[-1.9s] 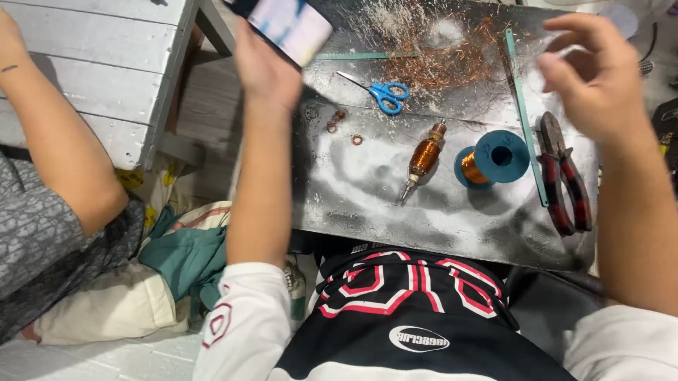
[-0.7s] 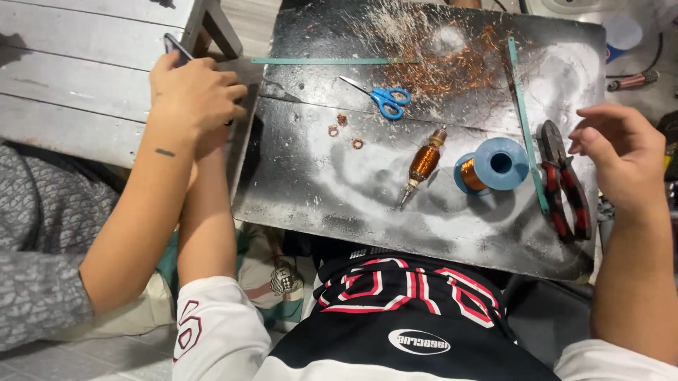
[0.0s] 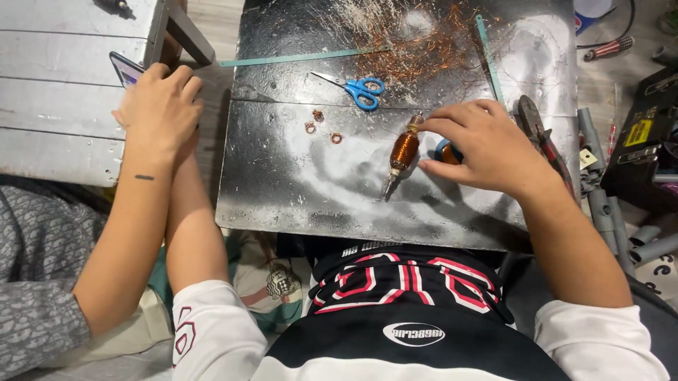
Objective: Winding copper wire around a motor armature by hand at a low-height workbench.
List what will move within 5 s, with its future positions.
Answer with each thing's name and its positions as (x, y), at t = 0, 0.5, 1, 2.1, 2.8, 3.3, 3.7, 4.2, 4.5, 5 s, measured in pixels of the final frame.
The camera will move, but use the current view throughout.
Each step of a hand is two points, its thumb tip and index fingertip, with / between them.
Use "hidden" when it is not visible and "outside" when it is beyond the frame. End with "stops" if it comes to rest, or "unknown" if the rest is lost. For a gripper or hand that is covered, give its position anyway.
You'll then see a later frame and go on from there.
copper-wound motor armature: (405, 151) (405, 151) (405, 151) (399, 138) (411, 101) (392, 100) (385, 100) (391, 105) (395, 106) (401, 114)
blue spool of copper wire: (453, 152) (453, 152) (453, 152) (480, 137) (469, 144) (473, 145) (474, 146) (476, 133) (468, 136) (451, 149)
left hand: (127, 89)/(156, 80) (115, 112)/(151, 71) (201, 113)/(210, 100) (395, 153)/(393, 121) (401, 98)/(408, 77) (382, 90)/(395, 82) (372, 93)/(390, 83) (378, 96)/(394, 95) (380, 92)/(391, 96) (396, 119)/(408, 101)
right hand: (425, 164)/(423, 125) (427, 164)/(423, 126) (426, 147)/(429, 127) (427, 153)/(433, 150) (421, 126)/(441, 121) (450, 127)/(463, 115) (435, 136)/(441, 118) (423, 133)/(427, 128) (429, 131)/(429, 129) (433, 135)/(437, 130)

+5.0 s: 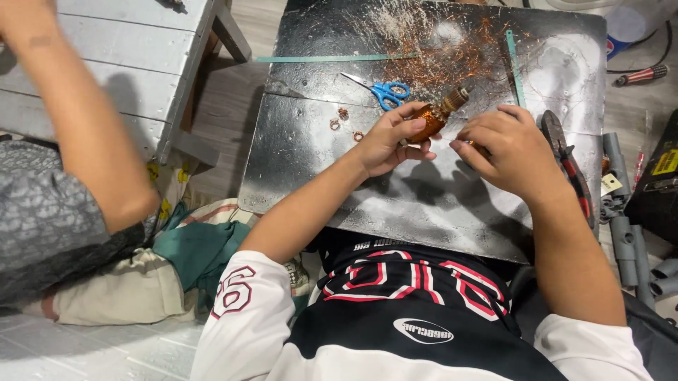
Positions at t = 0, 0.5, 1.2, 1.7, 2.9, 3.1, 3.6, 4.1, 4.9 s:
left hand: (424, 125)/(437, 110) (426, 123)/(439, 117) (426, 116)/(438, 119) (425, 115)/(437, 118) stops

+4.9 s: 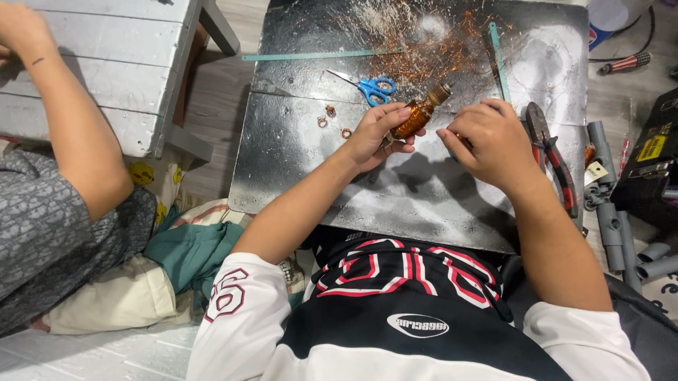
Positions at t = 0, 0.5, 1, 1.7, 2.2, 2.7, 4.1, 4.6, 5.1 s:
blue spool of copper wire: (464, 143) (465, 139) (465, 138) (467, 137) (469, 138) (473, 141) (476, 142) (486, 148) (491, 154)
right hand: (443, 128)/(452, 136) (442, 127)/(452, 135) (444, 127)/(454, 134) (445, 128)/(455, 136) (443, 130)/(454, 133) (445, 134)/(458, 135) (453, 128)/(468, 126) (477, 108)/(488, 123) (487, 100)/(504, 109)

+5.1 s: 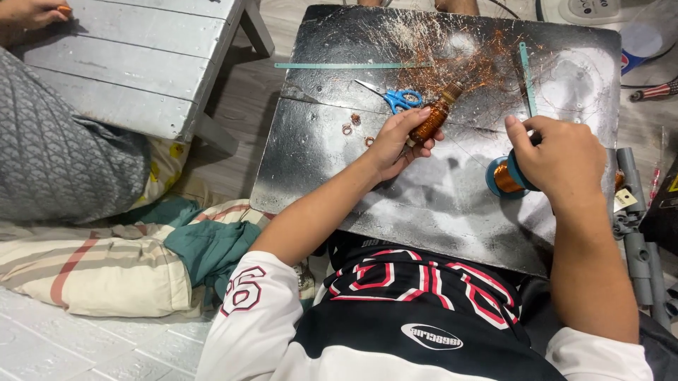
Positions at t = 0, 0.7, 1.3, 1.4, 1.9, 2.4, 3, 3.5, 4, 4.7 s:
blue spool of copper wire: (513, 174) (548, 163) (506, 176) (502, 177) (511, 175) (509, 178) (509, 177) (512, 175) (517, 186) (547, 174)
left hand: (425, 111)/(436, 118) (428, 111)/(436, 110) (430, 116)/(435, 115) (427, 115)/(434, 112) (413, 100)/(434, 109) (419, 113)/(422, 109) (422, 109)/(433, 110) (432, 120)/(432, 120) (420, 108)/(436, 114) (427, 119)/(431, 117)
right hand: (512, 120)/(528, 130) (461, 148)/(459, 138) (479, 157)/(482, 155) (477, 159)/(478, 156) (497, 136)/(508, 135) (482, 146)/(484, 141) (483, 147)/(486, 142) (491, 137)/(501, 139) (506, 129)/(523, 137) (459, 163)/(459, 150)

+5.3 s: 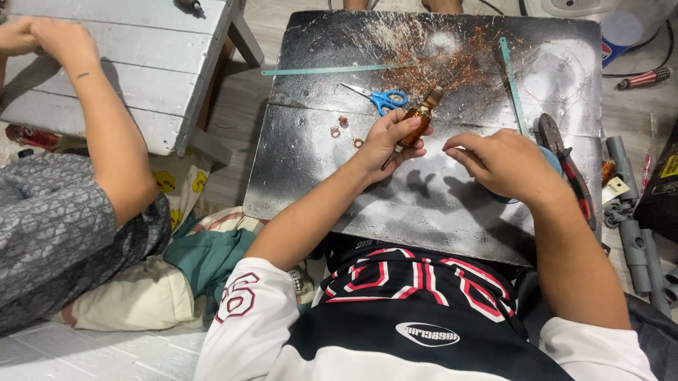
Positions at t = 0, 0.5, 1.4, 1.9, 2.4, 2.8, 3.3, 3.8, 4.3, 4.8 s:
copper-wound motor armature: (414, 126) (418, 129) (427, 133) (429, 133) (424, 130) (410, 122) (405, 120) (407, 122) (409, 124) (413, 127)
blue spool of copper wire: (537, 167) (537, 164) (541, 166) (540, 165) (507, 175) (506, 172) (502, 181) (495, 178) (500, 177) (536, 160)
left hand: (415, 120)/(411, 122) (416, 118)/(426, 124) (418, 121)/(425, 127) (430, 133)/(431, 132) (422, 125)/(430, 122) (403, 107)/(421, 111) (399, 104)/(410, 113) (400, 106)/(402, 114) (406, 110)/(407, 116) (408, 111)/(414, 116)
right hand: (456, 153)/(454, 148) (454, 153)/(453, 145) (454, 151)/(451, 133) (451, 152)/(450, 137) (480, 141)/(482, 130) (503, 125)/(508, 126) (470, 146)/(465, 145) (468, 142)/(467, 144) (471, 141)/(469, 143) (448, 151)/(444, 145)

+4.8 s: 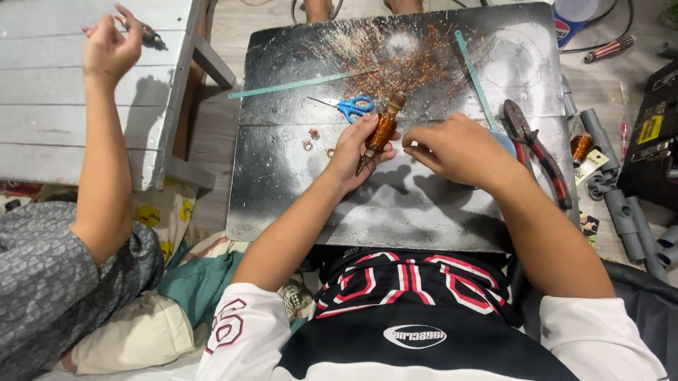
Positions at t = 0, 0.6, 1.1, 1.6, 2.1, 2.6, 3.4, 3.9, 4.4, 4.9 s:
copper-wound motor armature: (381, 130) (380, 135) (386, 139) (388, 140) (385, 137) (372, 130) (363, 126) (364, 126) (370, 129) (379, 132)
blue spool of copper wire: (496, 149) (485, 157) (487, 155) (487, 155) (461, 172) (461, 161) (468, 164) (499, 148) stops
left hand: (373, 116)/(381, 120) (381, 125)/(380, 125) (380, 122)/(387, 128) (388, 125)/(387, 132) (377, 118)/(388, 126) (372, 117)/(377, 119) (362, 114)/(368, 114) (359, 111)/(364, 116) (359, 107)/(384, 118) (374, 117)/(381, 123)
right hand: (415, 150)/(411, 145) (416, 144)/(419, 148) (415, 144)/(418, 148) (412, 146)/(417, 147) (417, 125)/(425, 142) (437, 136)/(441, 135) (441, 136)/(446, 134) (415, 140)/(410, 132) stops

